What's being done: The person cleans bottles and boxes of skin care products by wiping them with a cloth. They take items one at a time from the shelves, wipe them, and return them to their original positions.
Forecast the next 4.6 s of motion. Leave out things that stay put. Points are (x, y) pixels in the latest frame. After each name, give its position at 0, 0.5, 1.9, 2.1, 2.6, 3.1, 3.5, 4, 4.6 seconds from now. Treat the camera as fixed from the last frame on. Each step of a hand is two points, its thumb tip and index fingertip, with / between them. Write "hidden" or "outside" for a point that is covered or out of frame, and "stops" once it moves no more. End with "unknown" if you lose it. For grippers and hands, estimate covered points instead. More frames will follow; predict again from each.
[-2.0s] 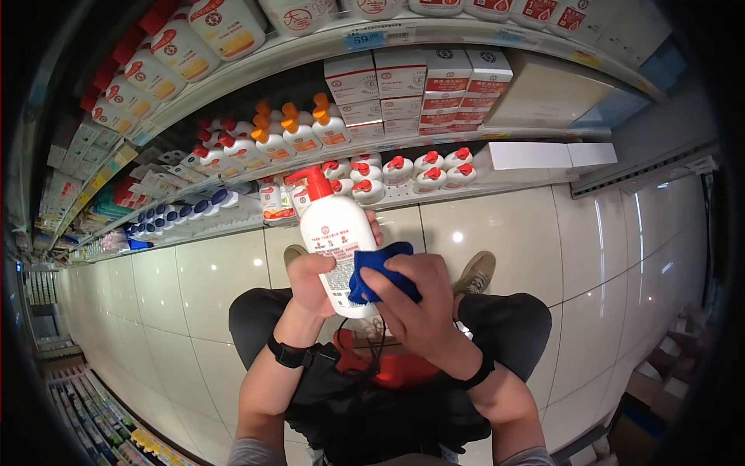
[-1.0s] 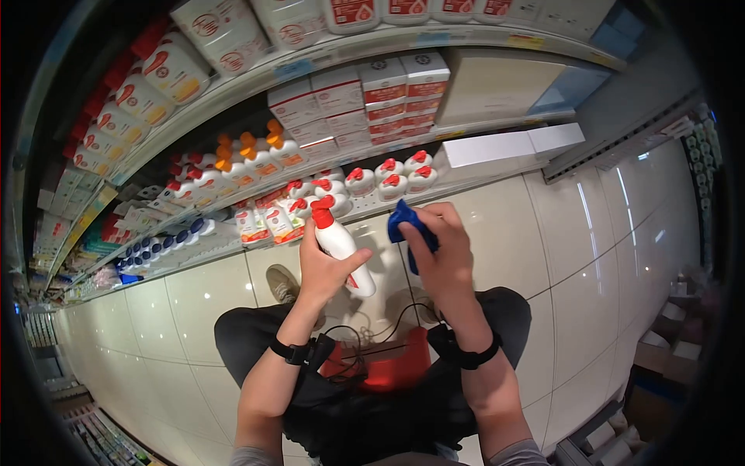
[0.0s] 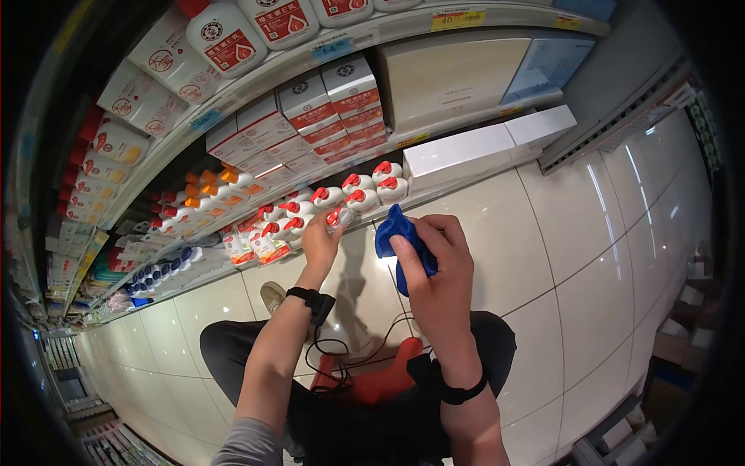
blue cloth: (402, 242) (392, 245) (319, 252) (311, 252) (318, 256) (313, 256) (331, 235) (404, 243) (407, 243)
right hand: (399, 240)/(407, 220) (387, 245)/(396, 225) (308, 249)/(320, 229) (300, 250)/(310, 231) (308, 253)/(317, 234) (304, 252)/(313, 233) (324, 246)/(331, 226) (401, 238)/(408, 219) (405, 243)/(410, 223)

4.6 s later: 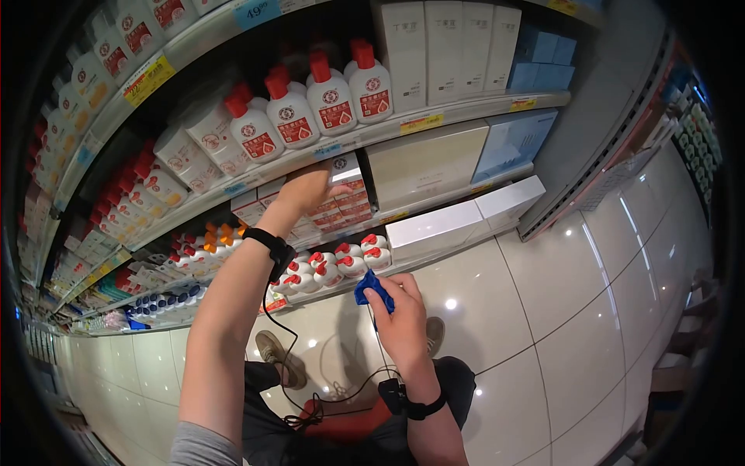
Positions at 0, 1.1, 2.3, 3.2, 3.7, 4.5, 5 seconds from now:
blue cloth: (372, 292) (415, 282) (372, 292) (406, 289) (403, 289) (435, 292) (411, 289)
pair of small white and red boxes: (333, 172) (347, 258) (360, 313) (380, 331) (380, 331) hidden hidden
small white and red box: hidden (315, 191) (315, 191) (324, 184) (329, 184) (356, 334) (356, 335)
small white and red box: hidden (346, 181) (346, 181) (349, 181) (353, 180) (373, 331) (372, 333)
left hand: (351, 193)/(330, 155) (364, 282)/(349, 238) (378, 328)/(376, 304) (338, 210)/(344, 162) (345, 205)/(346, 163) (367, 346)/(364, 321) (369, 348)/(364, 322)
right hand: (370, 292)/(376, 279) (412, 279)/(419, 267) (370, 299)/(378, 283) (404, 288)/(411, 277) (402, 288)/(409, 275) (432, 289)/(439, 281) (408, 291)/(417, 277)

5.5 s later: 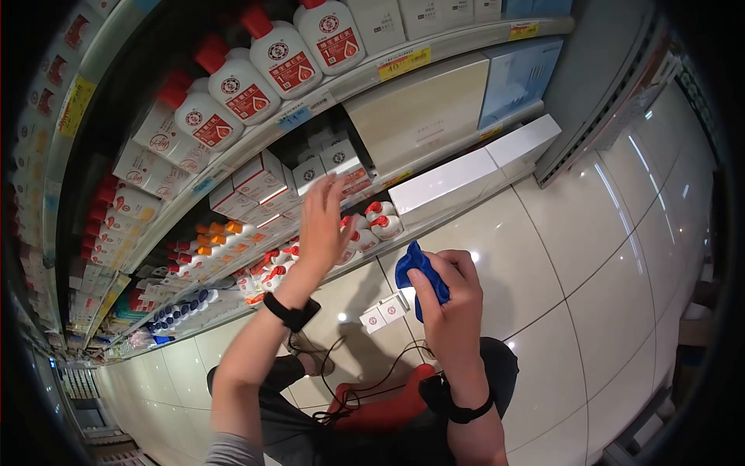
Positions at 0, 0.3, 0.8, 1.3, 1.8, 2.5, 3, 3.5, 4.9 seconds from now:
blue cloth: (419, 276) (421, 272) (425, 272) (441, 274) (436, 276) (329, 317) (305, 296) (339, 293) (305, 307)
small white and red box: (310, 176) (318, 169) (320, 170) (367, 306) (377, 313) (301, 330) (276, 313) (294, 291) (278, 318)
small white and red box: (341, 161) (342, 161) (343, 161) (389, 300) (395, 307) hidden hidden hidden (392, 309)
left hand: (355, 216)/(342, 176) (336, 192)/(333, 139) (341, 190)/(331, 151) (383, 321)/(377, 289) (392, 324)/(386, 299) (327, 347)/(302, 294) (309, 323)/(280, 283) (296, 289)/(299, 268) (268, 321)/(282, 289)
right hand: (416, 275)/(423, 259) (417, 271)/(428, 254) (422, 272)/(431, 255) (439, 271)/(445, 256) (430, 275)/(441, 260) (332, 314)/(331, 298) (307, 295)/(306, 282) (331, 289)/(350, 265) (307, 307)/(297, 288)

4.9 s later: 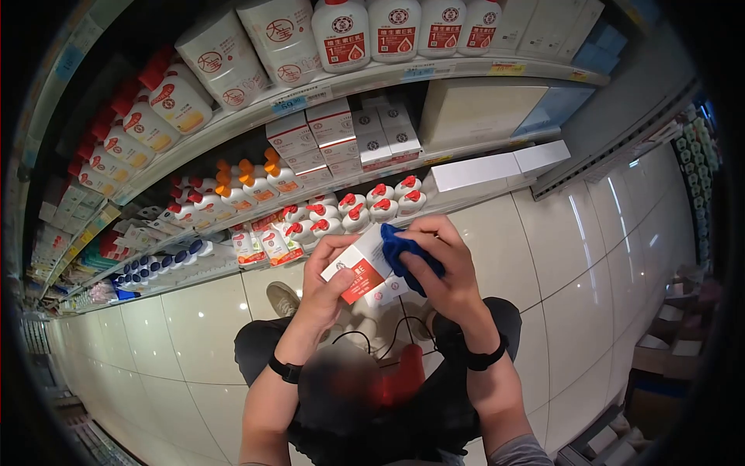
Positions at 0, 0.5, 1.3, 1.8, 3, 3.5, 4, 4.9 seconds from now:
blue cloth: (406, 255) (437, 234) (494, 221) hidden (482, 231) (453, 243) (371, 246) (383, 250)
small white and red box: (361, 268) (385, 255) (384, 130) (380, 140) (374, 139) stops
small white and red box: (393, 287) (393, 287) (393, 287) (393, 287) (393, 287) (378, 263) (369, 262) (366, 262)
left hand: (352, 271)/(355, 238) (390, 276)/(375, 217) (380, 150)/(396, 114) (376, 156)/(385, 123) (380, 312)/(371, 284) (384, 289)/(367, 248) (386, 279)/(371, 227) (383, 288)/(362, 235)
right hand: (406, 256)/(403, 234) (437, 231)/(439, 222) (496, 218)/(495, 213) unknown

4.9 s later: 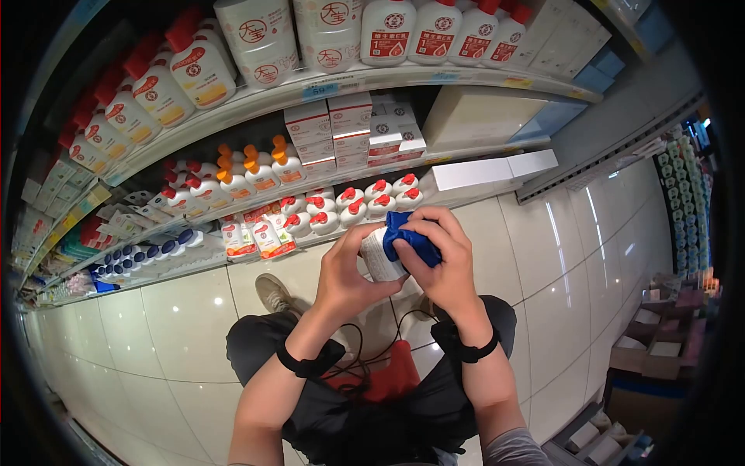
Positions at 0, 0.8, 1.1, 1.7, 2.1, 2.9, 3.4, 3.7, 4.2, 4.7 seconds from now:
blue cloth: (409, 241) (386, 254) (421, 231) (396, 249) (419, 234) (405, 228) (508, 212) (522, 218) (516, 217) (515, 217)
small white and red box: (382, 254) (367, 257) (364, 230) (352, 246) (365, 240) (352, 230) (432, 141) (420, 121) (415, 127) (416, 129)
left hand: (401, 279)/(384, 226) (392, 282)/(379, 232) (367, 234)/(351, 215) (331, 226)/(369, 220) (333, 222)/(374, 212) (331, 220)/(347, 207) (442, 162)/(429, 122) (434, 144)/(420, 107) (422, 147)/(415, 108) (418, 143)/(414, 106)
right hand: (400, 244)/(406, 227) (383, 265)/(384, 248) (412, 235)/(423, 218) (387, 255)/(394, 232) (406, 240)/(415, 218) (402, 237)/(408, 219) (505, 205)/(512, 193) (517, 213)/(525, 202) (511, 216)/(520, 202) (510, 214)/(519, 202)

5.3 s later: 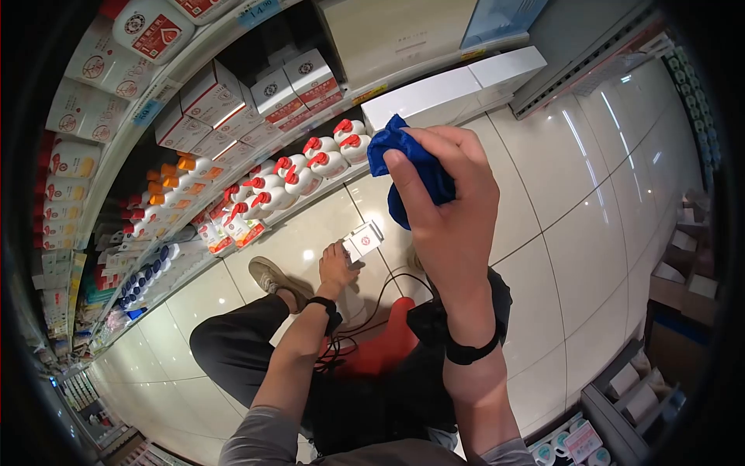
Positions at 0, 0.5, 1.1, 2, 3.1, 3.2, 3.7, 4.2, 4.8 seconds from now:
blue cloth: (407, 168) (363, 180) (257, 241) (266, 232) (238, 253) (243, 235) (285, 198) (377, 166) (442, 165)
small white and red box: (348, 248) (322, 242) (261, 247) (238, 262) (245, 225) (236, 232) (238, 235) (291, 90) (264, 79)
left hand: (360, 271)/(341, 240) (331, 259)/(310, 237) (282, 263)/(251, 223) (214, 268)/(237, 231) (210, 239)/(254, 218) (208, 240)/(245, 212) (223, 250)/(239, 207) (296, 117)/(273, 68) (272, 103)/(255, 80)
right hand: (394, 158)/(409, 135) (352, 177)/(360, 151) (262, 255)/(253, 234) (257, 232)/(252, 209) (251, 282)/(224, 266) (251, 259)/(226, 239) (284, 201)/(282, 180) (371, 159)/(379, 130) (432, 161)/(449, 129)

